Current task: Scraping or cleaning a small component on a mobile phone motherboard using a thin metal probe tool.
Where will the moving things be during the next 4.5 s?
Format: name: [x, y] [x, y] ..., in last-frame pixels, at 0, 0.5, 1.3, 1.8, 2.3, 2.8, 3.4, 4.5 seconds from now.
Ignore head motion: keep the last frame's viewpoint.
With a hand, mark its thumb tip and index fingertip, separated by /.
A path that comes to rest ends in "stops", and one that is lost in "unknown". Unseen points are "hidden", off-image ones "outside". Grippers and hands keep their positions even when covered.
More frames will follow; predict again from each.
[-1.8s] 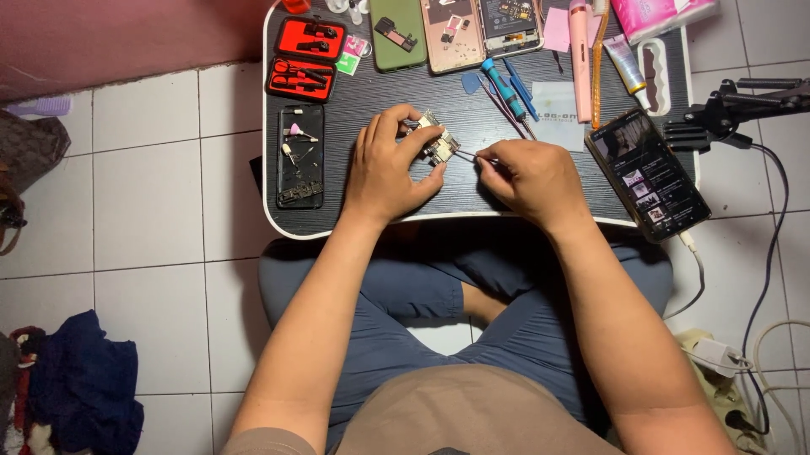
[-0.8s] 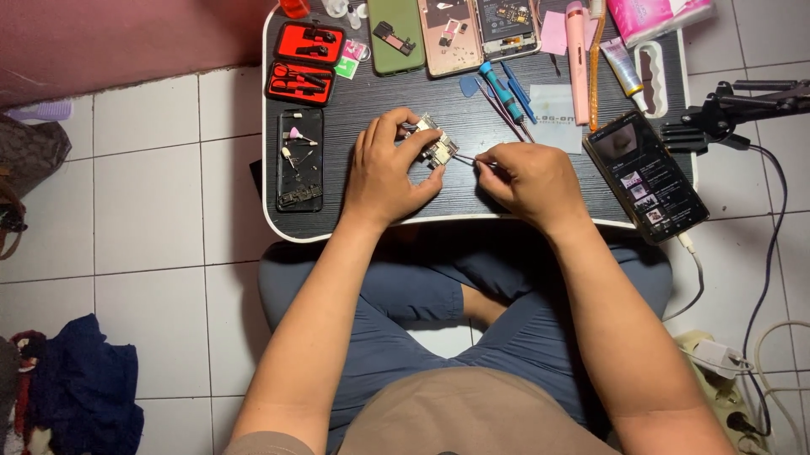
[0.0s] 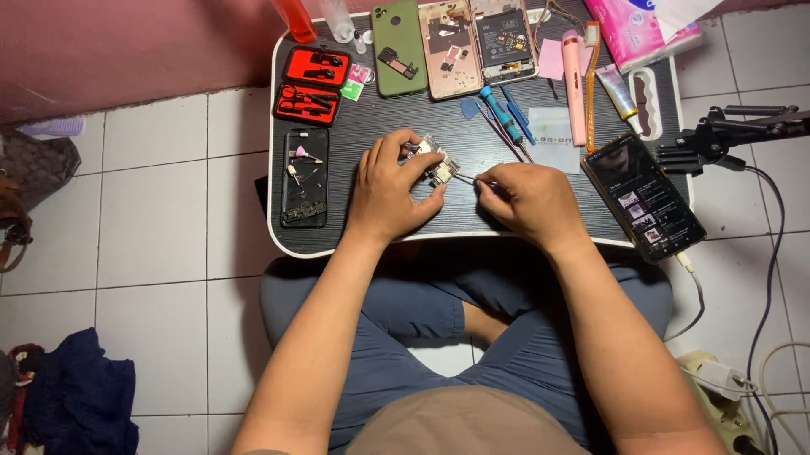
left hand: [445, 185]/[440, 157] [445, 185]/[440, 160] [446, 184]/[440, 160] [445, 184]/[439, 159] [446, 184]/[437, 145] [443, 187]/[432, 127] stops

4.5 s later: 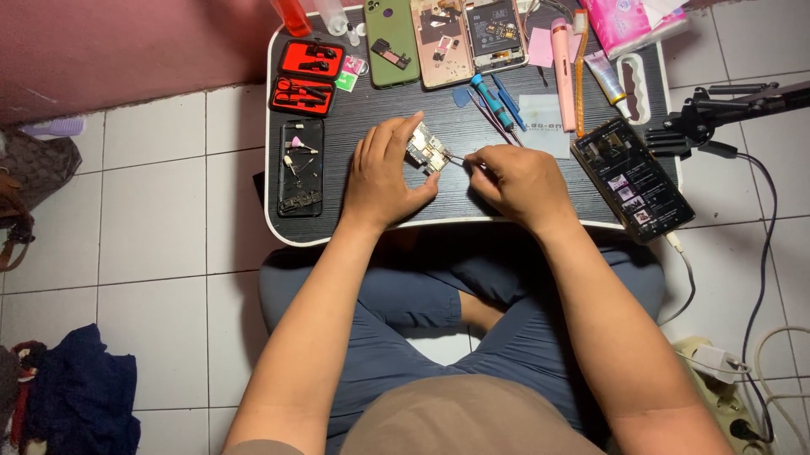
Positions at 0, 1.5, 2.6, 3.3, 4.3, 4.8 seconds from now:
small phone motherboard: [427, 149] [421, 132] stops
thin metal probe tool: [467, 162] [460, 141] [460, 142] [461, 143] stops
left hand: [437, 175]/[420, 112] [435, 152]/[421, 119] stops
right hand: [473, 169]/[475, 165] [471, 149]/[466, 148] [468, 150]/[463, 148] [468, 152]/[466, 151] [467, 155]/[466, 148] [470, 156]/[472, 151]

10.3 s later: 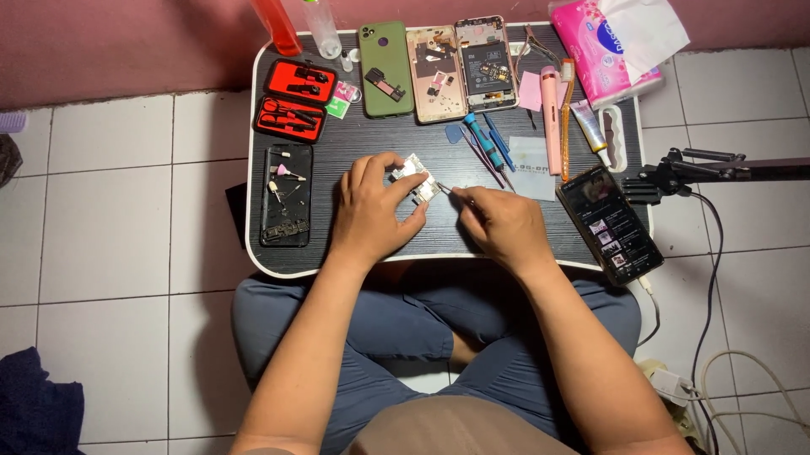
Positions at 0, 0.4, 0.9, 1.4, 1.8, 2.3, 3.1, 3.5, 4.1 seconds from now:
thin metal probe tool: [457, 195] [456, 195] [454, 196] [456, 196] [457, 195] [458, 194] [458, 194] [458, 195] [485, 197]
left hand: [425, 203]/[422, 180] [426, 203]/[423, 181] [422, 204]/[420, 160] [421, 205]/[414, 149] [420, 205]/[405, 143] [420, 206]/[405, 142] [420, 203]/[405, 142] [418, 202]/[403, 139] [439, 229]/[428, 199]
right hand: [465, 208]/[461, 199] [466, 207]/[460, 197] [465, 207]/[460, 198] [467, 206]/[460, 196] [467, 206]/[461, 196] [468, 205]/[462, 196] [469, 205]/[463, 197] [469, 205]/[466, 199] [497, 214]/[483, 200]

